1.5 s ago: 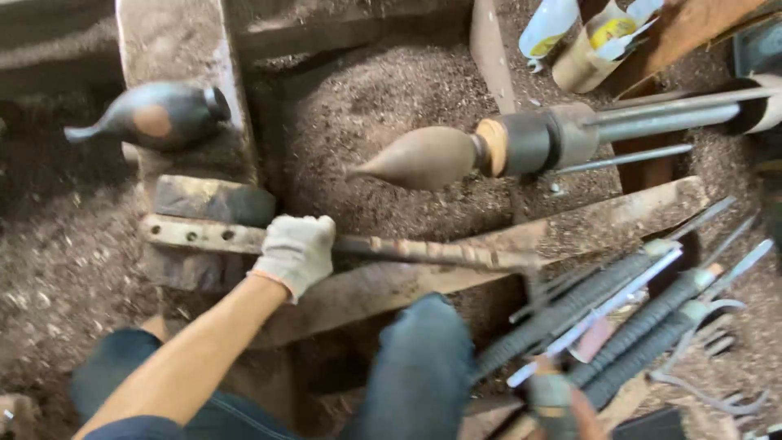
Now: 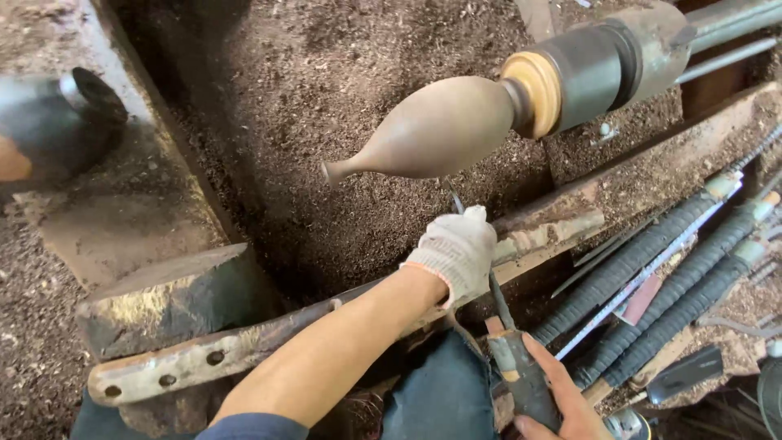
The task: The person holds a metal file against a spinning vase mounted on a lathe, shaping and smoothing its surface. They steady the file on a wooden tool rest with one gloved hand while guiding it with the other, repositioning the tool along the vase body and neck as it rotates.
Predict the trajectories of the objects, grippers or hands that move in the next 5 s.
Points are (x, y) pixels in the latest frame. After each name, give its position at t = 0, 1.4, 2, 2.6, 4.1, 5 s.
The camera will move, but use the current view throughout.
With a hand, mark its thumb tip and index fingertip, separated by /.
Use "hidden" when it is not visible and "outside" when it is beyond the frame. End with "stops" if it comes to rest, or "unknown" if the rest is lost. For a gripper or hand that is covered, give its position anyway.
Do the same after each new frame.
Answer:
long turning chisel with black wrapped handle: (508, 330) (522, 312) (508, 324) (490, 325) (507, 301) (511, 313)
left hand: (480, 255)/(472, 232) (483, 264)/(478, 249) (476, 271)/(476, 253) (462, 277)/(460, 256) (461, 268)/(463, 249) (458, 276)/(459, 253)
right hand: (517, 414)/(525, 337) (548, 331)/(533, 350) (527, 407)/(538, 345) (497, 415)/(517, 343) (541, 346)/(534, 330) (547, 328)/(522, 346)

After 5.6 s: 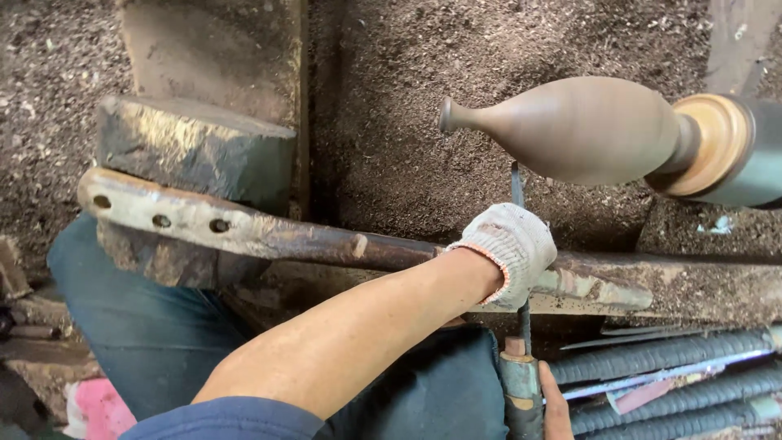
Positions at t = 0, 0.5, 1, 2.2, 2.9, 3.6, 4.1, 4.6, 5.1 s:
long turning chisel with black wrapped handle: (525, 336) (518, 330) (517, 344) (514, 415) (522, 371) (590, 347) (587, 344) (577, 348) (563, 352)
left hand: (510, 286)/(518, 269) (512, 284)/(514, 265) (502, 286)/(512, 271) (584, 226)/(642, 160) (581, 247)/(660, 190) (578, 284)/(576, 255) (581, 282)/(571, 246) (575, 282)/(571, 247) (573, 285)/(575, 258)
right hand: (534, 381)/(524, 366) (534, 354)/(511, 357) (497, 431)/(535, 379) outside (540, 405)/(511, 382) outside/(597, 368) (567, 437)/(586, 362) outside/(580, 375) (526, 437)/(560, 385)

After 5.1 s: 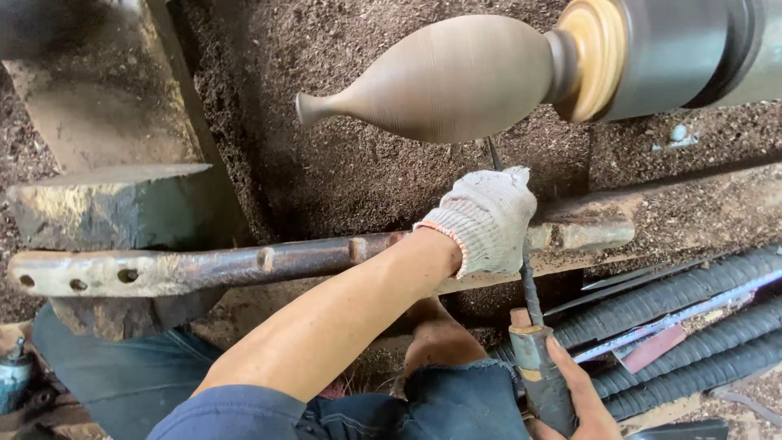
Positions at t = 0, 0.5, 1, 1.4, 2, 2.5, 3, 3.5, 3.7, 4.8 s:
long turning chisel with black wrapped handle: (535, 318) (542, 314) (558, 293) (566, 293) (555, 301) (545, 307) (535, 314) (608, 325) (612, 298) (594, 299)
wooden tool rest bar with holes: (328, 254) (328, 254) (328, 254) (328, 254) (328, 254) (328, 254) (328, 254) (361, 242) stops
left hand: (512, 247)/(509, 217) (515, 246)/(507, 218) (505, 243)/(497, 219) (508, 251)/(502, 225) (511, 241)/(509, 216) (514, 241)/(511, 212) (521, 253)/(525, 225) (576, 209)/(583, 190) (562, 239)/(562, 193) (566, 229)/(562, 200)
right hand: (531, 415)/(554, 351) (543, 416)/(564, 345) (595, 318)/(577, 325) (596, 307)/(577, 323) (582, 318)/(564, 347) (545, 401)/(565, 335) (520, 408)/(542, 343) (647, 379)/(607, 341) (637, 413)/(640, 326) (602, 419)/(613, 347)

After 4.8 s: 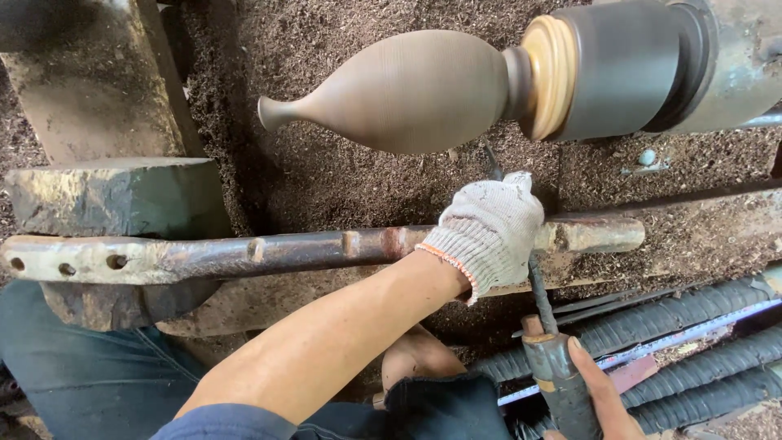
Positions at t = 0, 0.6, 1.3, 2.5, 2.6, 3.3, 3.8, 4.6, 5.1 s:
long turning chisel with black wrapped handle: (547, 323) (552, 323) (561, 311) (540, 321) stops
left hand: (514, 250)/(511, 221) (513, 255)/(513, 225) (511, 247)/(499, 219) (509, 247)/(509, 205) (509, 249)/(510, 211) (512, 256)/(516, 226) stops
right hand: outside/(572, 374) (554, 422)/(579, 345) (592, 324)/(561, 333) (535, 418)/(555, 351) (534, 418)/(554, 351) (541, 426)/(566, 354) (550, 436)/(570, 354) (549, 434)/(572, 352) (538, 433)/(566, 353)

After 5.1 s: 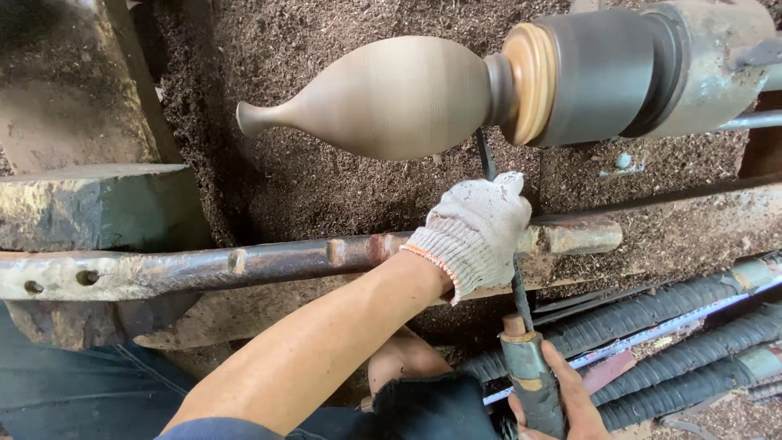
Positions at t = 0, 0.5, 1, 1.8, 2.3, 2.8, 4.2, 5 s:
long turning chisel with black wrapped handle: (525, 323) (530, 325) (531, 321) (528, 330) (520, 333) (516, 406) (579, 289) (635, 323)
left hand: (501, 261)/(504, 230) (500, 263)/(506, 232) (501, 263)/(504, 230) (495, 263)/(501, 232) (496, 264)/(505, 236) (512, 172)/(520, 149) (438, 164)/(476, 79) (446, 187)/(486, 66)
right hand: (522, 428)/(548, 348) (521, 423)/(550, 351) (561, 380)/(541, 350) (508, 432)/(544, 356) (495, 433)/(534, 360) outside (576, 332)/(565, 310) outside

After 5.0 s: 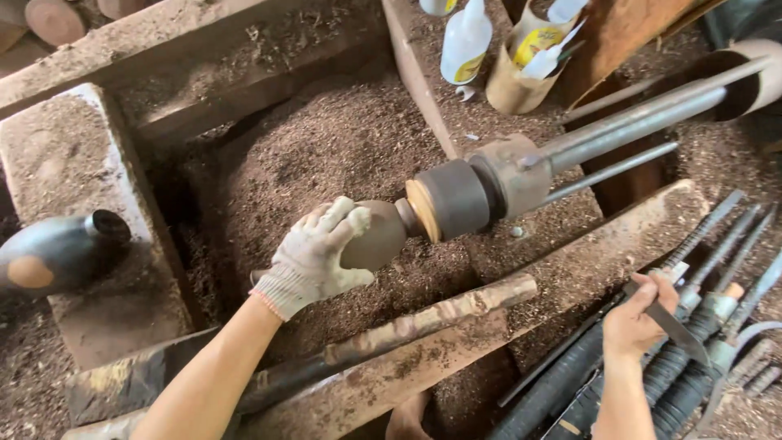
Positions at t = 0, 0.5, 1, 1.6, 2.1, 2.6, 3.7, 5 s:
flat metal file: (670, 323) (497, 326) (416, 313) (411, 294) (409, 294) (424, 278) (399, 299) (423, 290)
left hand: (368, 280)/(365, 214) (414, 314)/(397, 283) (415, 261)/(418, 281) (407, 235)/(416, 245) (406, 236)/(414, 245) (409, 235)/(415, 244) (403, 243)/(408, 254) (410, 242)/(413, 247)
right hand: (654, 287)/(657, 280) (490, 377)/(485, 352) (415, 375)/(427, 335) (416, 344)/(424, 305) (415, 339)/(421, 306) (451, 329)/(447, 293) (392, 348)/(407, 307) (439, 346)/(440, 307)

